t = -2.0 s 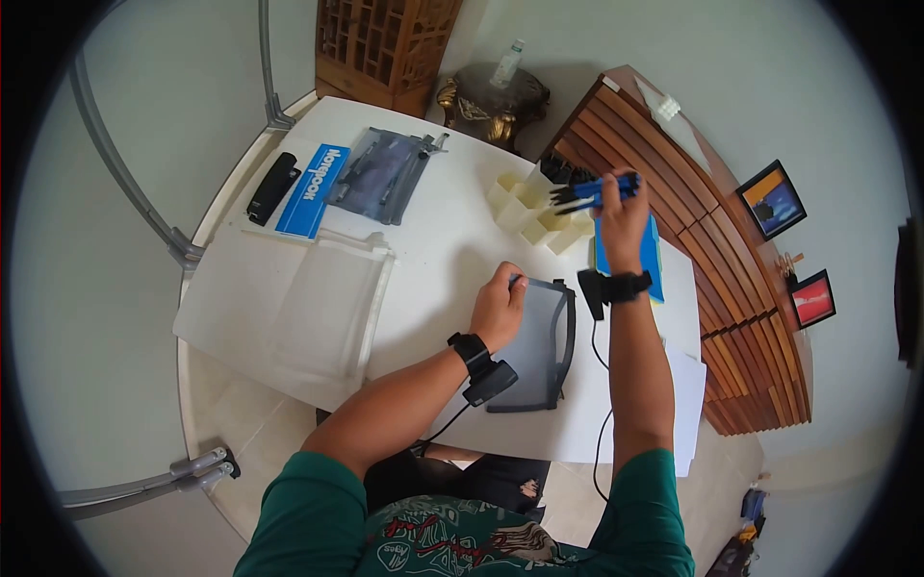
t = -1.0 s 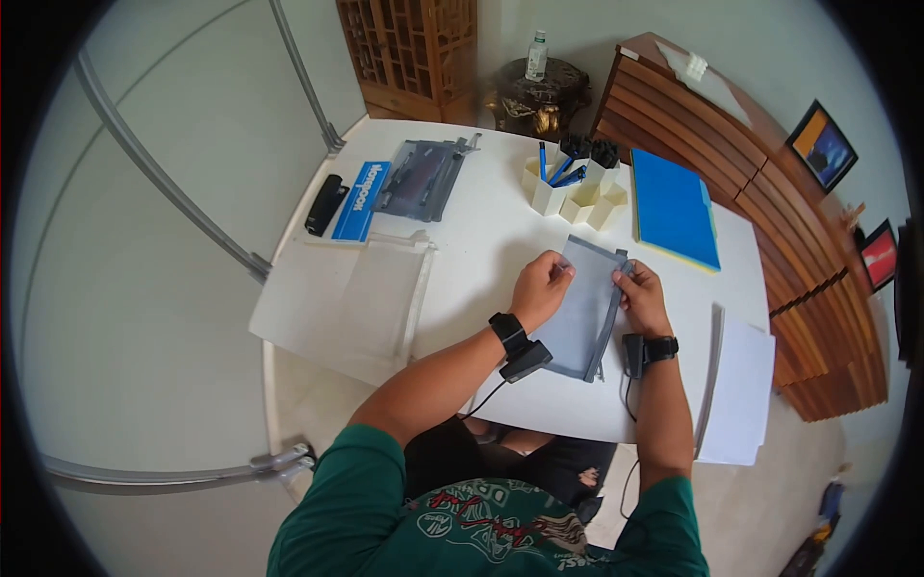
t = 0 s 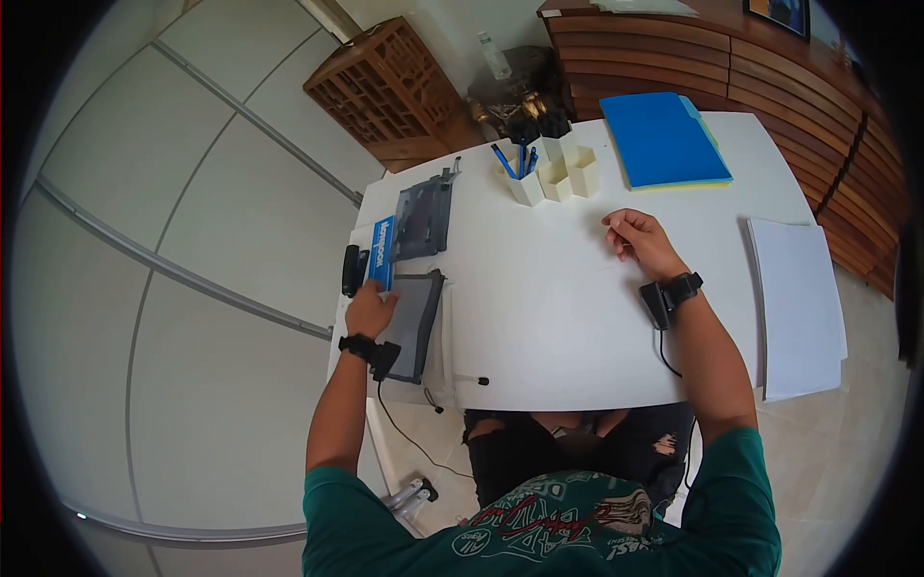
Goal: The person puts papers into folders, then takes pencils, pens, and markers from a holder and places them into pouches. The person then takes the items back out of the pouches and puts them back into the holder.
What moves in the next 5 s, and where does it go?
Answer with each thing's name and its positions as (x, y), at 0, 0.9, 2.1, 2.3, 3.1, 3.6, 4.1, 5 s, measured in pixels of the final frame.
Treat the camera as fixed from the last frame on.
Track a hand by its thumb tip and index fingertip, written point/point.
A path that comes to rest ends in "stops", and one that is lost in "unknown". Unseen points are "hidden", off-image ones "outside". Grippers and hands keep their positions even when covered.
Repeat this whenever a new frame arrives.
gray mesh zipper pouch: (422, 218) (400, 193) (593, 287) (595, 291) (594, 281) (600, 288) (597, 266) (598, 269)
bunch of black pens: hidden hidden (585, 303) (590, 310) (596, 310) (602, 315) (592, 283) (593, 290)
left hand: (397, 292)/(382, 286) (375, 206)/(370, 214) (566, 226)/(569, 226) (576, 229)/(580, 231) (560, 224)/(559, 224) (570, 230)/(569, 226) (562, 226)/(556, 225) (564, 232)/(551, 221)
right hand: (613, 218)/(605, 227) (612, 233)/(603, 229) (599, 233)/(593, 220) (599, 233)/(593, 224) (603, 252)/(590, 232) (602, 255)/(606, 249) (614, 239)/(597, 220) (593, 252)/(595, 236)

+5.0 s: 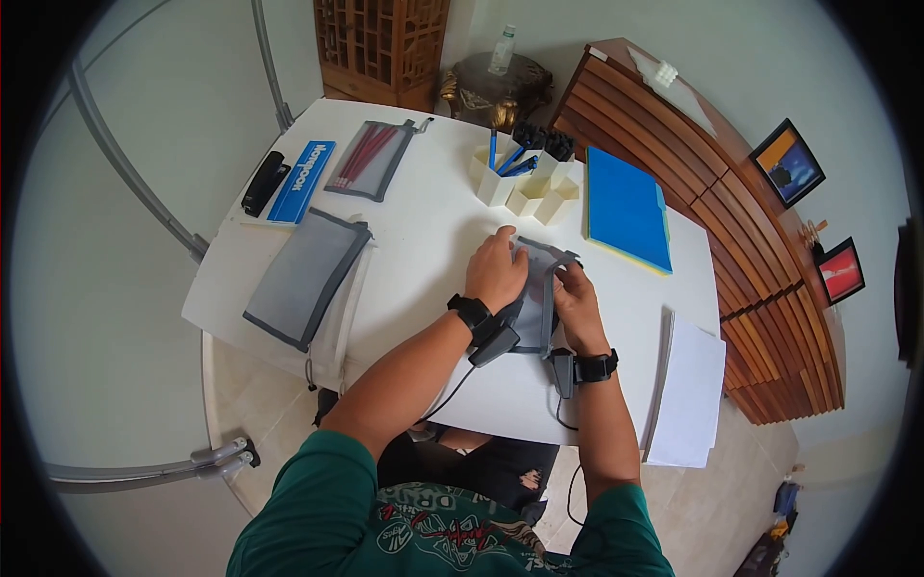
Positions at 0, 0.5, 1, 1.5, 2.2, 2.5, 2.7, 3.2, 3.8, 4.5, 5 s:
gray mesh zipper pouch: (531, 297) (547, 297) (541, 297) (545, 296) (545, 295) (546, 297) (547, 297) (556, 284) (324, 262) (312, 270) (304, 275)
gray mesh zipper pouch: (371, 159) (371, 159) (371, 159) (371, 159) (371, 159) (371, 159) (371, 159) (371, 159) (371, 159) (377, 145) (355, 129)
bunch of black pens: (515, 314) (534, 305) (539, 321) (617, 175) (548, 163) (547, 183) stops
bunch of red pencils: (364, 156) (364, 156) (364, 156) (364, 156) (364, 156) (364, 156) (364, 156) (364, 156) (364, 156) (371, 142) (428, 205)
left hand: (521, 250)/(511, 232) (538, 264)/(537, 247) (525, 249)/(526, 236) (522, 246)/(522, 236) (521, 246)/(520, 233) (519, 248)/(521, 236) (521, 247)/(521, 237) (554, 273)/(547, 273) (317, 244)/(314, 246) (388, 183)/(376, 174) (346, 126)/(334, 126)
right hand: (542, 281)/(546, 266) (556, 272)/(550, 256) (561, 275)/(558, 280) (639, 153)/(638, 164) (549, 142)/(560, 143) (565, 151)/(583, 144) (594, 219)/(610, 209) (593, 259)/(587, 263) (589, 258)/(577, 259) (582, 270)/(576, 265) (578, 269)/(573, 264)

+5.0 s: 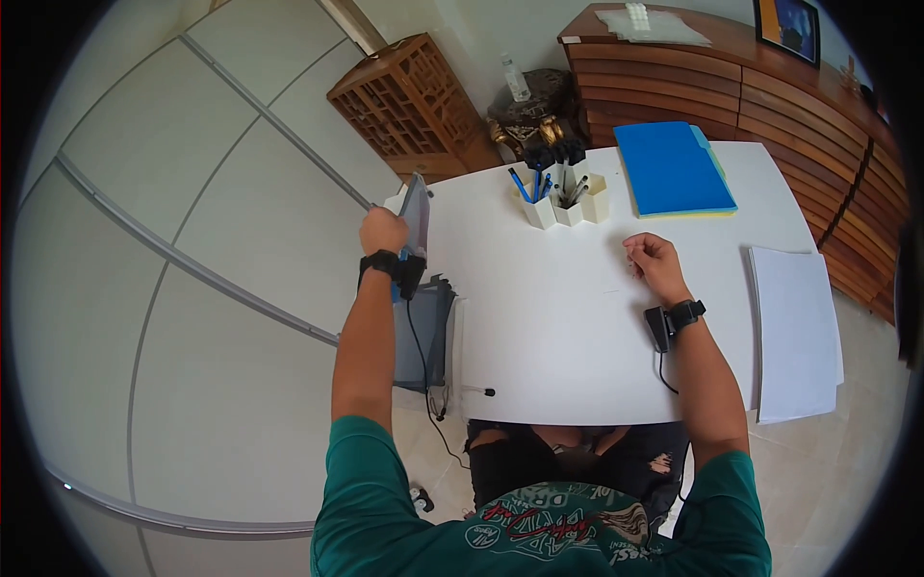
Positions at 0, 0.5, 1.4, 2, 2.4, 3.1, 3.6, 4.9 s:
gray mesh zipper pouch: (414, 216) (575, 302) (585, 306) (603, 325) (600, 324) (592, 323) (601, 312) (613, 311)
bunch of red pencils: (492, 250) (575, 302) (574, 327) (592, 341) (589, 343) (585, 342) (588, 326) (619, 316)
left hand: (401, 220)/(394, 224) (584, 345)/(577, 342) (549, 246)/(549, 245) (580, 256)/(580, 252) (572, 255)/(574, 253) (567, 256)/(568, 245) (562, 257)/(570, 253) (570, 255)/(571, 251)
right hand: (631, 250)/(624, 248) (608, 277)/(604, 251) (633, 315)/(621, 310) (606, 284)/(596, 270) (608, 283)/(593, 270) (581, 309)/(578, 274) (611, 307)/(597, 242) (617, 270)/(619, 278)

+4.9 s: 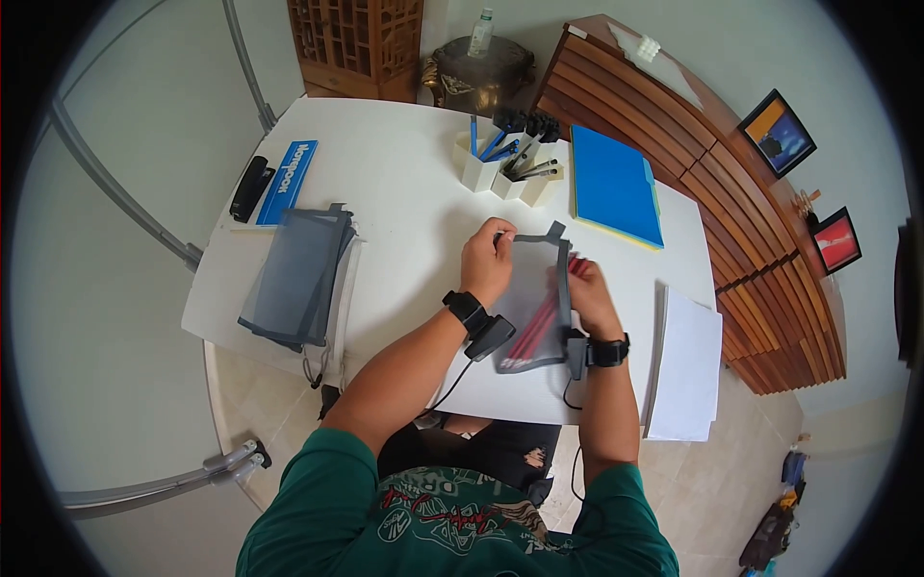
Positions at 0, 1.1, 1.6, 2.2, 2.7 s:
gray mesh zipper pouch: (531, 303) (524, 315) (526, 313) (478, 290) (308, 273)
bunch of red pencils: (543, 312) (602, 162) (573, 156) stops
left hand: (509, 232)/(512, 229) (518, 242)/(519, 240) (522, 239)/(523, 237) (452, 276)/(458, 251) (295, 260)/(285, 248)
right hand: (558, 267)/(556, 275) (625, 140)/(619, 153) (588, 239)/(601, 231) (543, 299)/(532, 297) (342, 311)/(362, 281)

